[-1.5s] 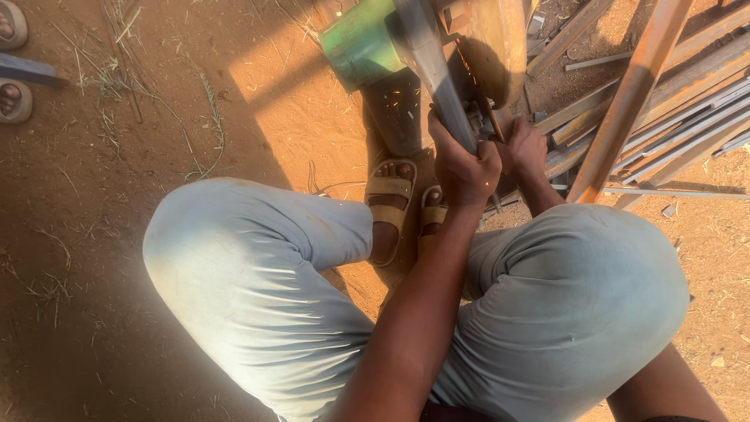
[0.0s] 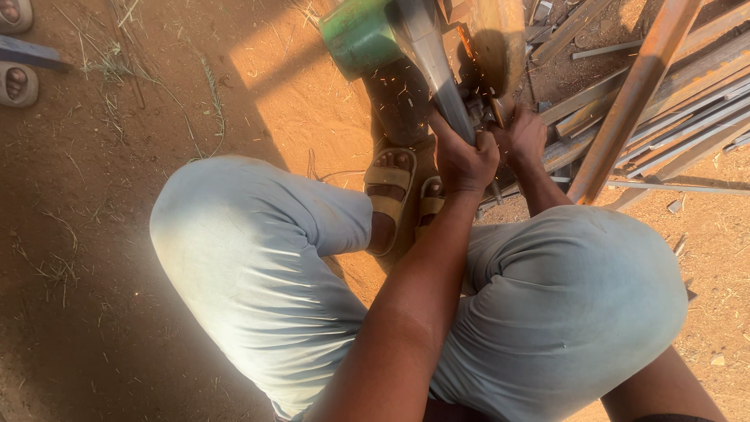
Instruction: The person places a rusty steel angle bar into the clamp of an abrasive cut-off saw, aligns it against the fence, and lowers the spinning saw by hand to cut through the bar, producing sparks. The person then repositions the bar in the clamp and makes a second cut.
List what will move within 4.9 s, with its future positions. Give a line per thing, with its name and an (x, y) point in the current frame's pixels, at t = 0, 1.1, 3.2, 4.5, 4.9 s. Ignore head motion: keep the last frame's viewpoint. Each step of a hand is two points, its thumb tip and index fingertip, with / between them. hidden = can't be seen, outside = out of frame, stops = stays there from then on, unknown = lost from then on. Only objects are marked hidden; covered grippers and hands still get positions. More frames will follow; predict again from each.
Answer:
abrasive cut-off saw with green motor: (420, 33) (420, 29) hidden outside outside
short rusty steel angle bar: (485, 91) (487, 88) (514, 82) (526, 94) (508, 112)
right hand: (488, 127)/(509, 123) (490, 128)/(511, 123) (523, 124)/(537, 101) (557, 109)/(524, 106) (528, 105)/(527, 122)

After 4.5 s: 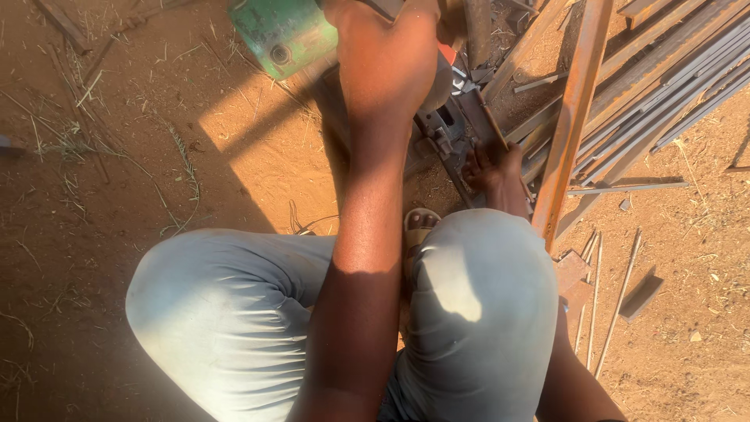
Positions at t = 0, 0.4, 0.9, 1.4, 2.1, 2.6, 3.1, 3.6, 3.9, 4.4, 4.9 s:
abrasive cut-off saw with green motor: (346, 23) (370, 10) (368, 22) (374, 31) (379, 51) (376, 55) (374, 57) (372, 58) (376, 60) (376, 72) (374, 73)
short rusty steel angle bar: (483, 127) (470, 143) (464, 145) (460, 143) (453, 143) (448, 138) (445, 137) (443, 137) stops
left hand: outside (414, 10)/(372, 10) (416, 29)/(366, 30) (426, 69)/(381, 65) (446, 118)/(387, 92) (446, 134)/(402, 117) (445, 138)/(405, 126) (443, 139)/(411, 130) (445, 143)/(399, 119) (446, 159)/(402, 139) (448, 161)/(406, 139)
right hand: (512, 136)/(483, 137) (488, 136)/(488, 150) (453, 174)/(470, 159) (454, 171)/(467, 170) (449, 173)/(459, 170) (444, 168)/(455, 159) (444, 167)/(444, 156) (445, 169)/(450, 165) stops

